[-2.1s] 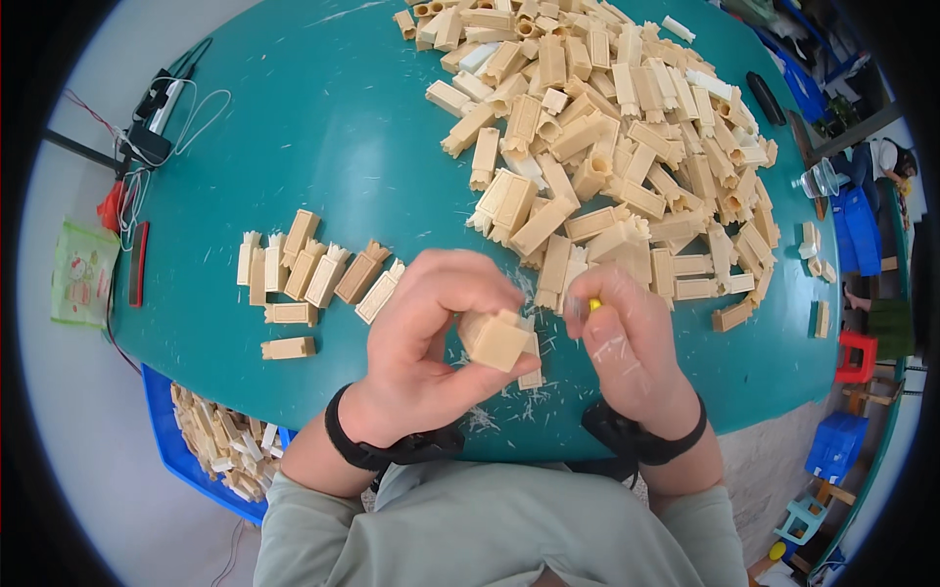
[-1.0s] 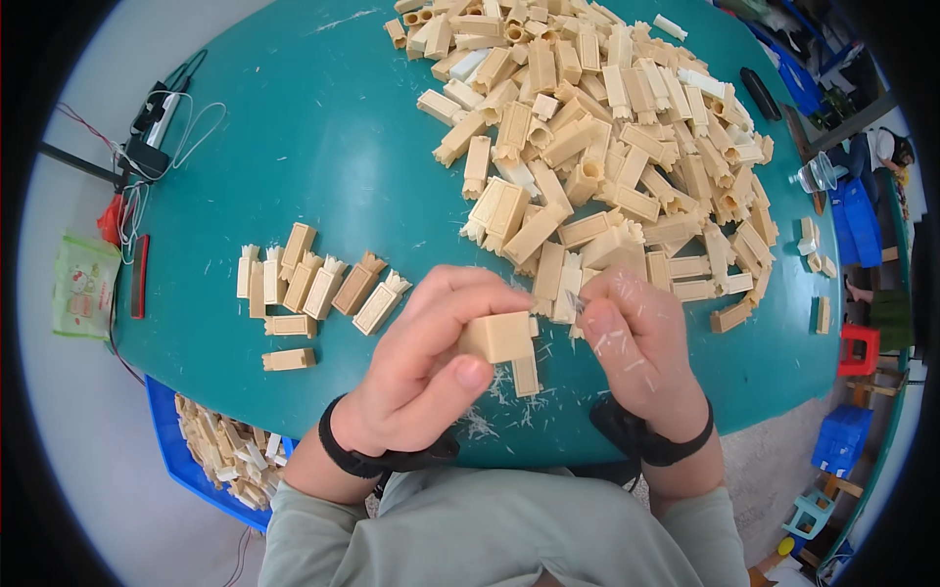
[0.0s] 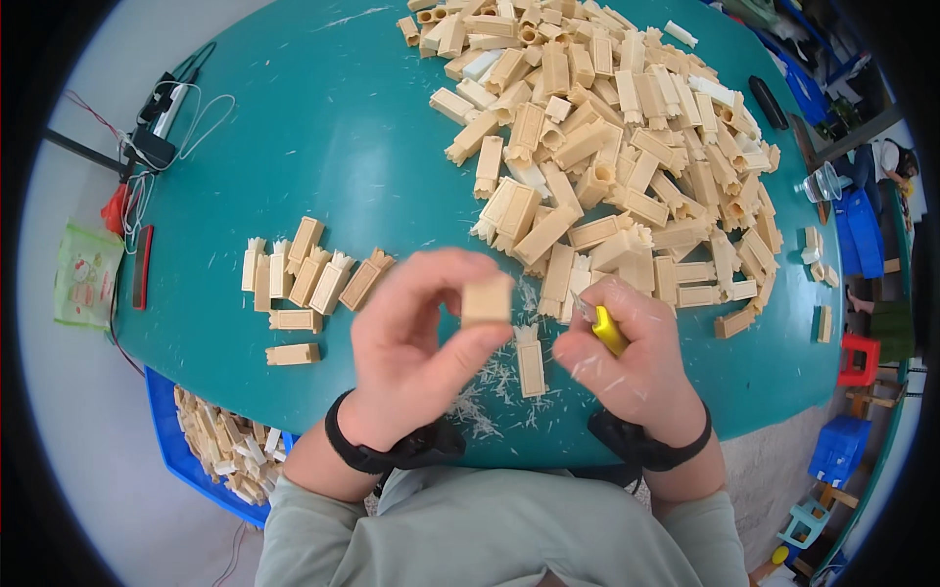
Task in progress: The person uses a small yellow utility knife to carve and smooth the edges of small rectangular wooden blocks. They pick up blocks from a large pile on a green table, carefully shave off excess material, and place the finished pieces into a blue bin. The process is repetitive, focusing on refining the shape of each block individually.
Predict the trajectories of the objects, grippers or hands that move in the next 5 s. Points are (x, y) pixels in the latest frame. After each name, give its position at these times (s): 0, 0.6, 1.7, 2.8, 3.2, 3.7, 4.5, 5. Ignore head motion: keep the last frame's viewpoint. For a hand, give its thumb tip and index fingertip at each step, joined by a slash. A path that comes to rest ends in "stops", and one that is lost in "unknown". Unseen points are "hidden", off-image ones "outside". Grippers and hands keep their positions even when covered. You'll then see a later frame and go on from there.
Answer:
yellow utility knife: (605, 329) (608, 334) (570, 354) (630, 265) (623, 254) (604, 327) (615, 337) (632, 352)
tan rectangular block: (486, 301) (538, 344) (542, 276) (448, 289) (407, 288) stops
cream rectangular block: (530, 362) (530, 362) (530, 362) (530, 362) (530, 362) (537, 333) (549, 312) (532, 281)
left hand: (499, 327)/(471, 276) (524, 371)/(531, 281) (504, 337)/(501, 318) (447, 291)/(444, 274) (532, 377)/(510, 335) (523, 366)/(527, 266) (503, 344)/(502, 306) (499, 342)/(491, 317)
right hand: (556, 342)/(575, 328) (552, 345)/(577, 331) (524, 373)/(559, 350) (619, 282)/(610, 291) (620, 269)/(612, 283) (561, 351)/(570, 313) (546, 358)/(575, 295) (580, 363)/(608, 303)

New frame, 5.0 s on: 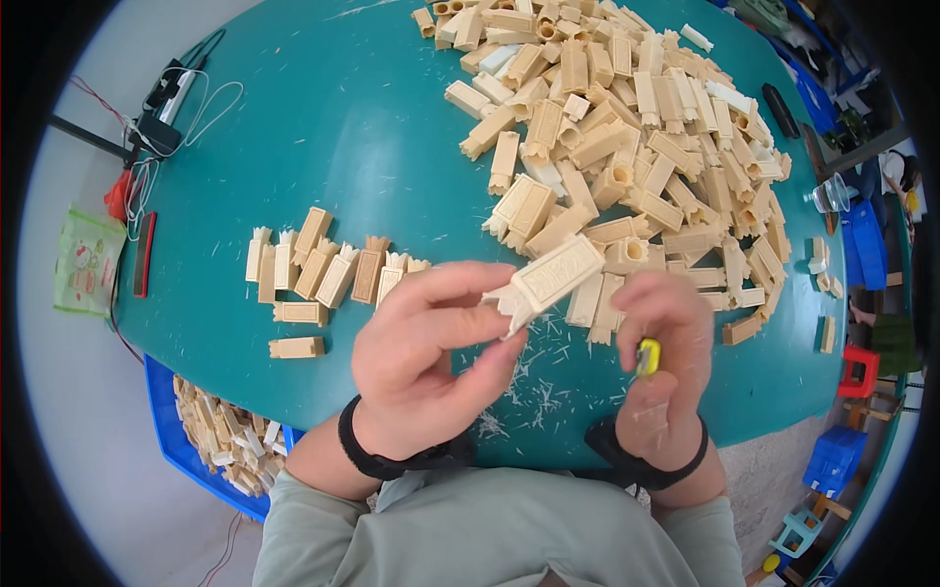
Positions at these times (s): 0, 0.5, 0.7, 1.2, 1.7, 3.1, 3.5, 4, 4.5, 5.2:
yellow utility knife: (646, 357) (586, 364) (583, 362) (594, 347) (602, 351) (589, 351) (590, 358) (606, 335) (595, 366) (593, 369)
cream rectangular block: (548, 282) (554, 288) (548, 285) (545, 284) (565, 295) (505, 323) (500, 338) (543, 402) (503, 348) (503, 351)
left hand: (512, 343)/(506, 318) (521, 356)/(520, 339) (520, 354)/(519, 339) (514, 346)/(511, 334) (519, 351)/(518, 336) (508, 355)/(510, 296) (526, 357)/(497, 304) (547, 397)/(544, 360) (528, 375)/(503, 315) (527, 375)/(501, 319)
right hand: (594, 367)/(624, 307) (538, 379)/(567, 353) (534, 376)/(566, 353) (543, 356)/(575, 335) (561, 372)/(582, 347) (550, 370)/(574, 352) (543, 375)/(578, 358) (558, 349)/(588, 338) (544, 387)/(581, 364) (544, 390)/(581, 366)

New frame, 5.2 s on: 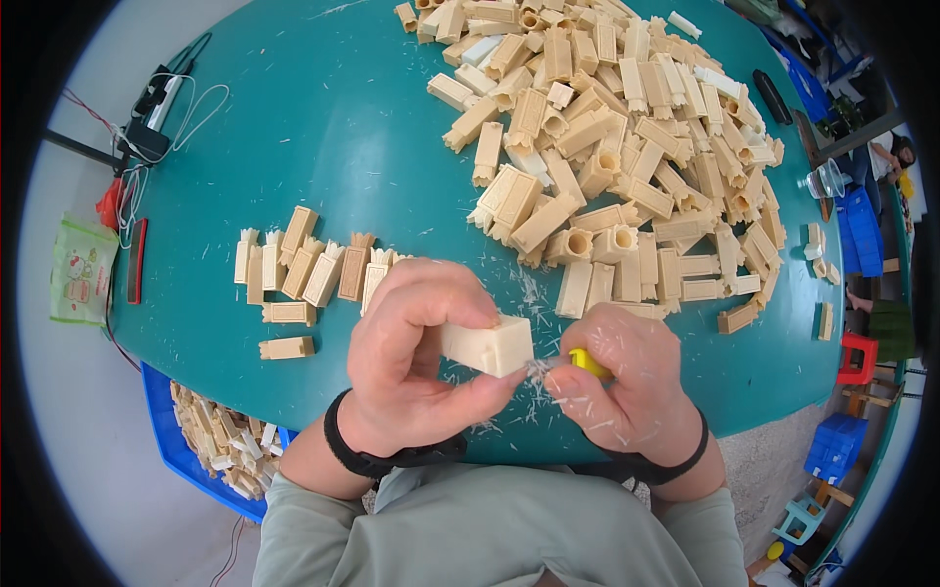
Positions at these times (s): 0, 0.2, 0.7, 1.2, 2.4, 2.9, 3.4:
yellow utility knife: (583, 361) (587, 351) (591, 357) (615, 290) (601, 340) (590, 318) (589, 332)
cream rectangular block: (488, 345) (493, 355) (497, 363) (518, 408) (505, 347) (505, 325) (505, 328)
left hand: (514, 369)/(484, 312) (521, 381)/(499, 328) (522, 387)/(507, 331) (531, 436)/(535, 372) (522, 384)/(508, 323) (512, 367)/(521, 293) (510, 340)/(502, 320)
right hand: (533, 384)/(571, 358) (538, 369)/(575, 348) (540, 380)/(579, 358) (582, 309)/(604, 314) (549, 360)/(587, 335) (580, 330)/(593, 335) (553, 336)/(575, 337)

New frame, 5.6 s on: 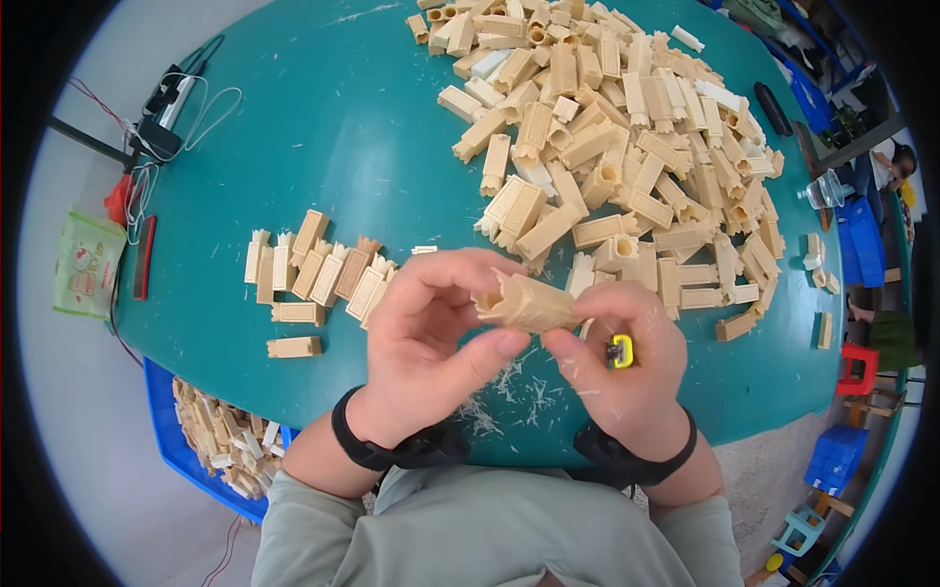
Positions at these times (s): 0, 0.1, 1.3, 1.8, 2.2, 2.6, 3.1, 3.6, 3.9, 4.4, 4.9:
yellow utility knife: (620, 351) (618, 356) (578, 352) (577, 350) (585, 344) (669, 312) (590, 345) (578, 352) (579, 354) (585, 349) (603, 350)
tan rectangular block: (529, 304) (527, 301) (543, 278) (536, 276) (539, 285) (574, 296) (496, 322) (494, 335) (497, 342) (503, 344) (503, 350)
left hand: (513, 342)/(496, 281) (507, 334)/(492, 283) (511, 347)/(504, 332) (509, 346)/(503, 333) (507, 350)/(501, 336) (523, 344)/(511, 306) (519, 350)/(495, 291) (516, 358)/(484, 311) (517, 362)/(488, 317) (527, 383)/(512, 342) (524, 390)/(504, 325)
right hand: (550, 344)/(579, 309) (552, 343)/(582, 306) (533, 366)/(562, 347) (526, 362)/(563, 343) (547, 353)/(576, 337) (602, 303)/(608, 277) (553, 364)/(573, 335) (535, 368)/(567, 352) (534, 371)/(568, 351) (542, 361)/(574, 343) (561, 368)/(590, 347)

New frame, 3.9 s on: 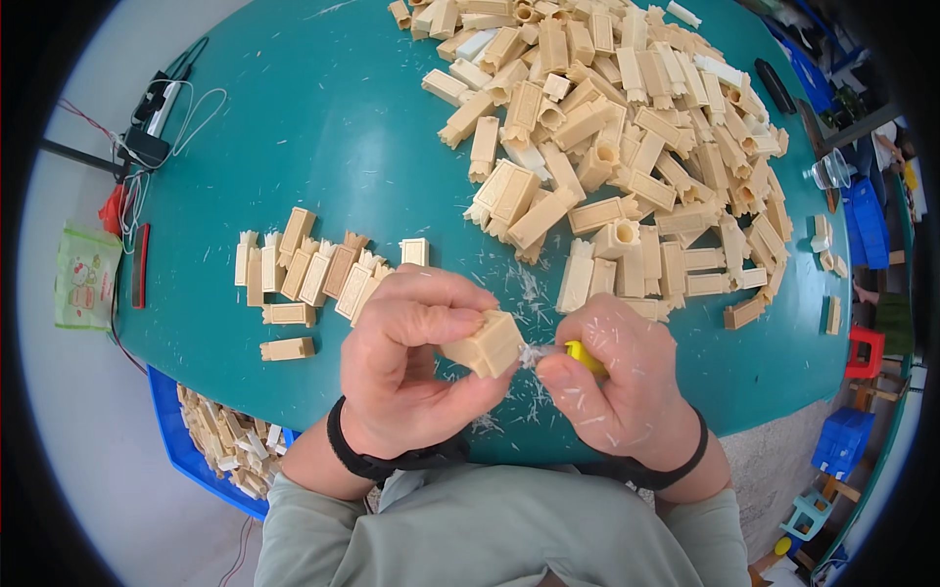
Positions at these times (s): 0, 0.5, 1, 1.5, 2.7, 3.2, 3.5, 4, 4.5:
yellow utility knife: (577, 351) (584, 345) (603, 347) (599, 302) (609, 323) (595, 325) (590, 329) (598, 333) (605, 302)
tan rectangular block: (485, 343) (492, 345) (492, 352) (483, 370) (510, 367) (500, 323) (513, 322) (515, 319) (516, 328)
left hand: (510, 362)/(472, 318) (521, 383)/(501, 343) (518, 392)/(491, 325) (536, 394)/(489, 333) (511, 413)/(520, 350) (511, 352)/(497, 291) (514, 340)/(510, 307) (509, 335)/(512, 314) (516, 339)/(522, 310)
right hand: (528, 370)/(565, 348) (537, 360)/(572, 339) (557, 368)/(588, 343) (570, 322)/(590, 316) (561, 337)/(595, 317) (561, 341)/(579, 341) (549, 342)/(575, 340) (553, 346)/(581, 337) (571, 295)/(594, 308)

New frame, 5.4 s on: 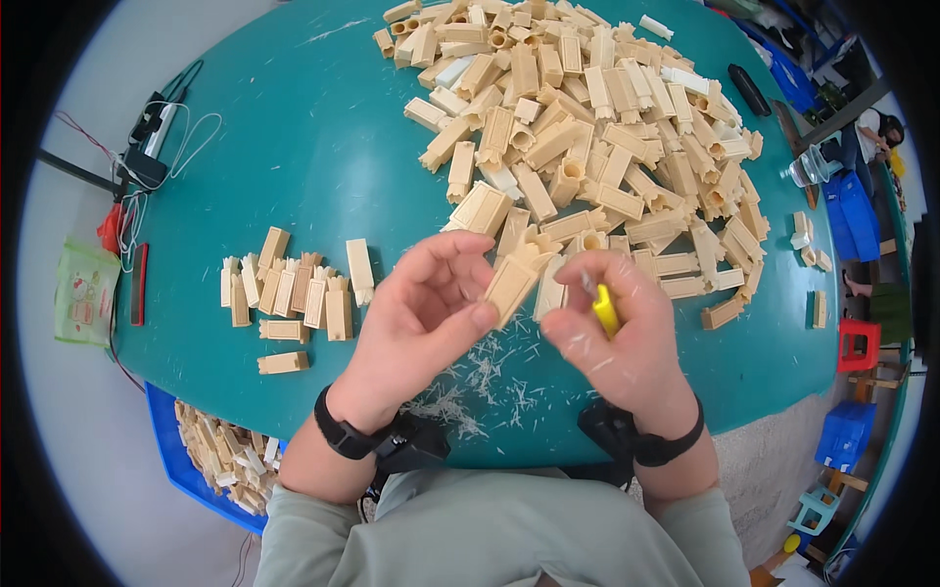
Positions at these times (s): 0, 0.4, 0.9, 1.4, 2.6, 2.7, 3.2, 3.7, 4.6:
yellow utility knife: (604, 308) (576, 340) (581, 336) (612, 334) (546, 351) (547, 349) (611, 307) (573, 341) (553, 350)
tan rectangular block: (419, 305) (390, 291) stops
tan rectangular block: (515, 279) (510, 320) (504, 304) (521, 318) (501, 283) (499, 282) (529, 309) (481, 325) (457, 335)
left hand: (494, 311)/(490, 241) (505, 357)/(503, 256) (489, 335)/(473, 260) (481, 346)/(475, 311) (481, 348)/(468, 340) (481, 347)/(468, 339) (497, 359)/(482, 343) (495, 362)/(493, 298) (488, 362)/(444, 314)
right hand: (548, 315)/(563, 284) (523, 361)/(530, 326) (517, 351)/(534, 302) (543, 340)/(562, 295) (497, 368)/(535, 349) (500, 364)/(538, 346) (555, 312)/(561, 299) (525, 360)/(541, 315) (508, 366)/(543, 348)

